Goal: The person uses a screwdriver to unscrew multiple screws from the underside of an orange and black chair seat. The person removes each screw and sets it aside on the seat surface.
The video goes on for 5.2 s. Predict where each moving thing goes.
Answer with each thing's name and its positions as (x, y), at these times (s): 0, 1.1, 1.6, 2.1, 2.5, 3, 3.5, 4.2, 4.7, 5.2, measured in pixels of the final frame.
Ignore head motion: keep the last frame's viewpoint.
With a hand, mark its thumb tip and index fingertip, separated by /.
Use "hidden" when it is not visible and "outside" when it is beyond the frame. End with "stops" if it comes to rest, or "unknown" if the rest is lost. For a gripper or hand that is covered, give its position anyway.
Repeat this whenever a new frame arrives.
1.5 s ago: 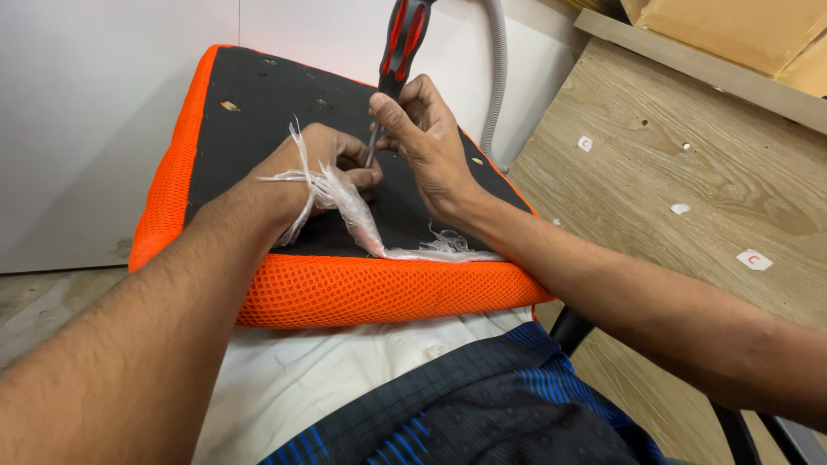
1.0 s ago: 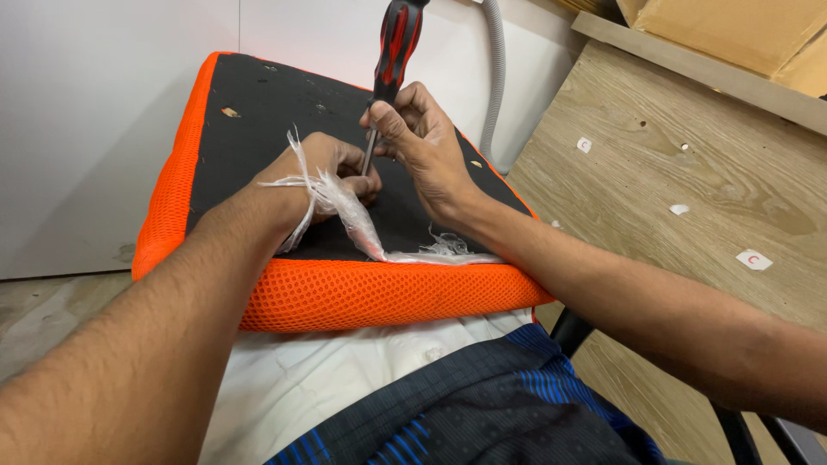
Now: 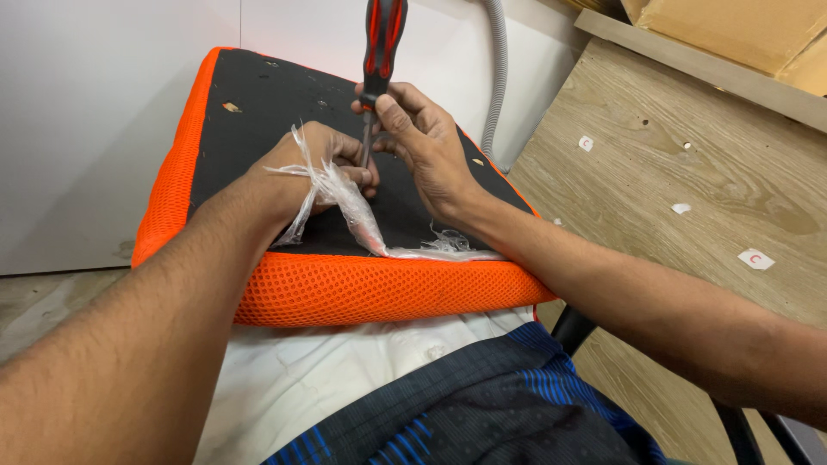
red and black screwdriver: (377, 74) (388, 78) (384, 73) (387, 76) (387, 73) (386, 70) (387, 69) (390, 76) (392, 74) (384, 116)
left hand: (377, 178)/(374, 184) (375, 177)/(380, 185) (381, 178)/(375, 185) (376, 182)/(383, 186) (377, 175)/(378, 182) (375, 175)/(378, 186) (374, 175)/(376, 186) (369, 185)/(378, 184) (373, 186)/(380, 185) (368, 201)/(368, 186)
right hand: (382, 107)/(370, 100) (392, 109)/(368, 99) (378, 111)/(377, 112) (401, 94)/(358, 89) (368, 104)/(373, 102) (389, 99)/(361, 97) (377, 100)/(366, 100) (378, 93)/(370, 75) (372, 100)/(370, 84) (385, 94)/(372, 112)

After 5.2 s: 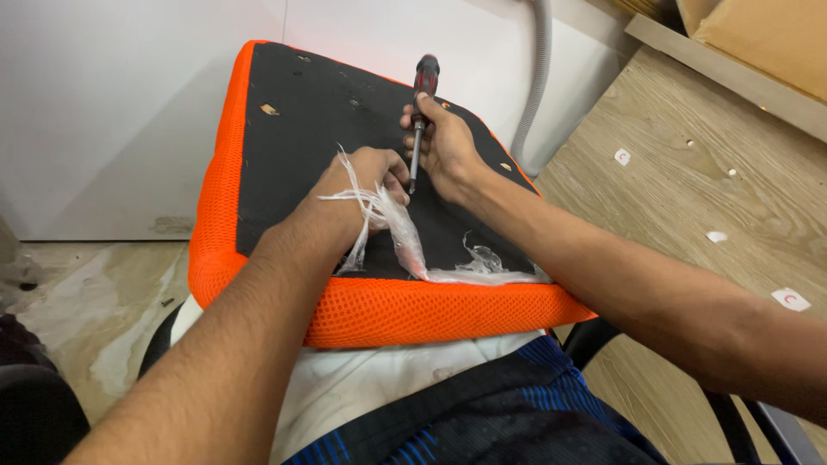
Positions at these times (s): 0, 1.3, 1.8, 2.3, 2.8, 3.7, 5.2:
red and black screwdriver: (420, 116) (419, 113) (421, 52) (402, 37) (402, 33) (386, 31) (393, 22)
orange and black chair seat: (368, 181) (367, 159) (378, 184) stops
left hand: (398, 203)/(399, 188) (294, 96)/(231, 70) (350, 104)/(342, 92) (345, 94)/(344, 77) (337, 89)/(339, 70) (363, 100)/(359, 95) (364, 93)/(357, 91)
right hand: (422, 95)/(408, 112) (422, 100)/(404, 118) (422, 42)/(405, 53) (407, 27)/(393, 34) (408, 25)/(395, 29) (387, 4)/(382, 14) outside/(386, 28)

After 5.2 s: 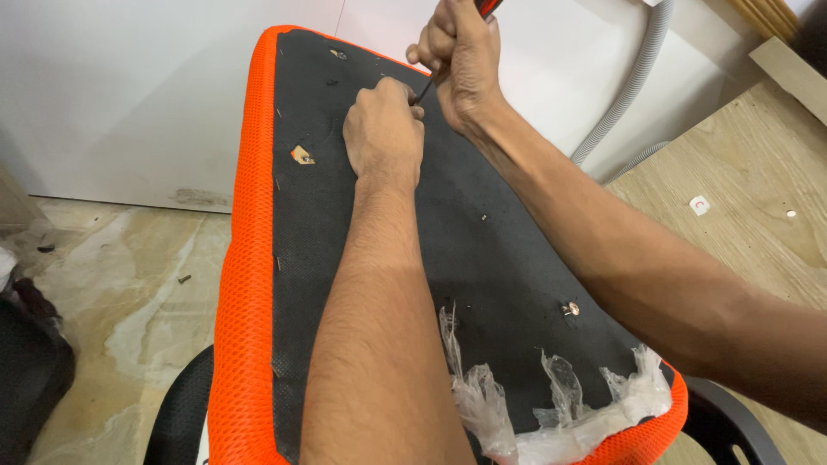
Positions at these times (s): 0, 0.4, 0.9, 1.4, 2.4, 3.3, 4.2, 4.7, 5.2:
red and black screwdriver: (465, 28) (440, 21) (438, 6) (447, 11) (444, 16) (450, 18) (453, 24) stops
right hand: outside/(454, 35) (423, 17)/(424, 12) (423, 26)/(420, 13) (434, 25)/(426, 19) (437, 34)/(429, 14) (441, 24)/(427, 26) (436, 26)/(430, 28) (438, 28)/(434, 23) (441, 20)/(435, 25)

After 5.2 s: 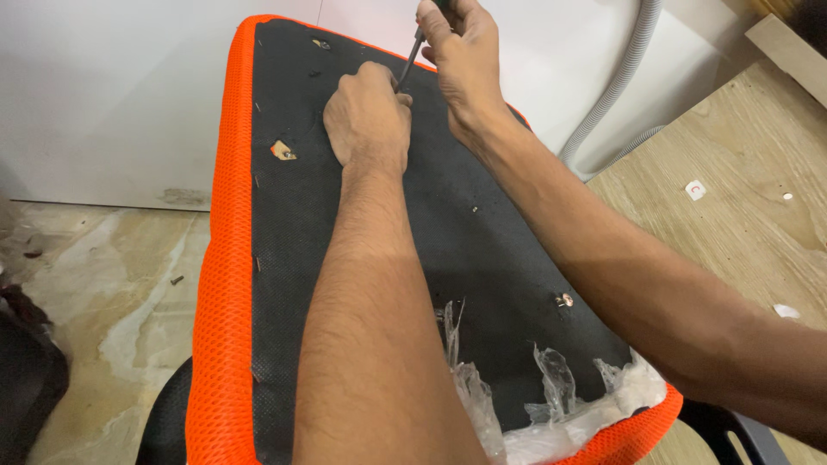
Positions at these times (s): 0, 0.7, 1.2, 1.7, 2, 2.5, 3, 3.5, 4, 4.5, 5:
red and black screwdriver: (437, 9) (432, 22) (426, 21) (421, 30) (419, 27) (448, 10) outside outside outside (433, 0) outside

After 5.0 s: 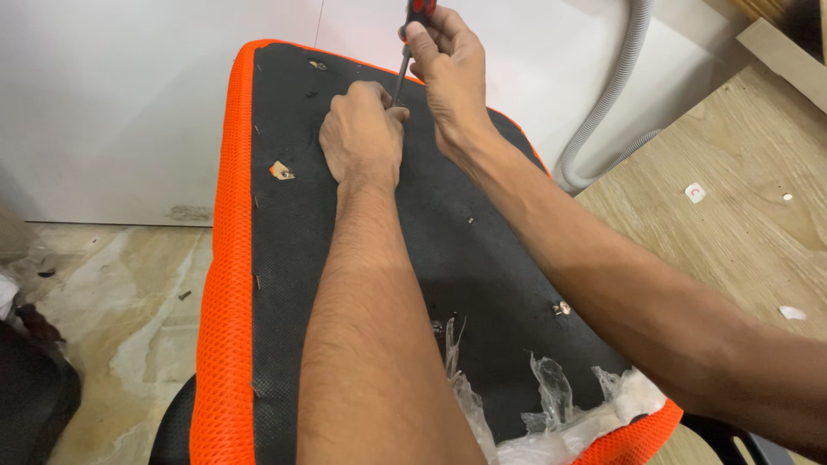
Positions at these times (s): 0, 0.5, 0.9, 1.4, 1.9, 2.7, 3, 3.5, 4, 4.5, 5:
right hand: (411, 22)/(407, 14) (422, 26)/(412, 12) (419, 24)/(410, 17) (410, 28)/(403, 24) (412, 27)/(410, 21) (421, 26)/(413, 20) (415, 27)/(409, 23) (427, 28)/(411, 16) (425, 26)/(414, 16) (429, 25)/(418, 20) (425, 17)/(406, 17)

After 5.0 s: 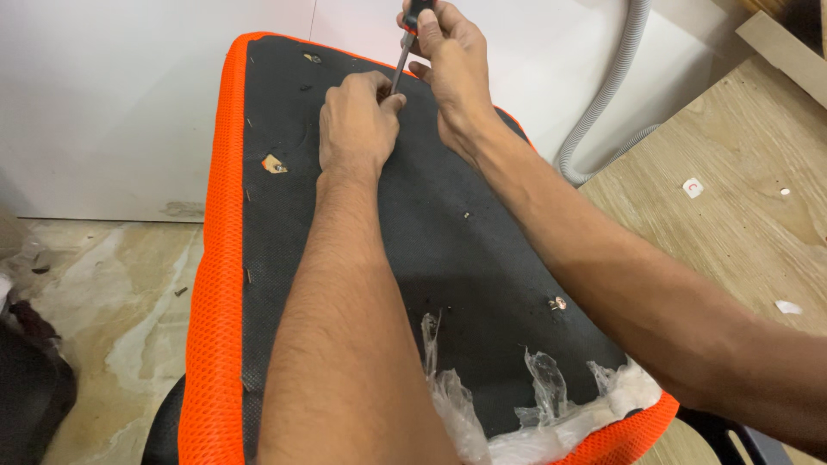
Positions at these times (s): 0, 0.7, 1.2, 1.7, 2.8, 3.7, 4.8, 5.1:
red and black screwdriver: (417, 12) (428, 17) (416, 27) (422, 31) (418, 24) (422, 29) (420, 36) (418, 36)
right hand: (422, 12)/(404, 12) (426, 14)/(409, 15) (426, 11)/(406, 21) (427, 11)/(415, 21) (417, 13)/(409, 15) (422, 16)/(417, 21) (417, 20)/(420, 23) (420, 21)/(417, 28)

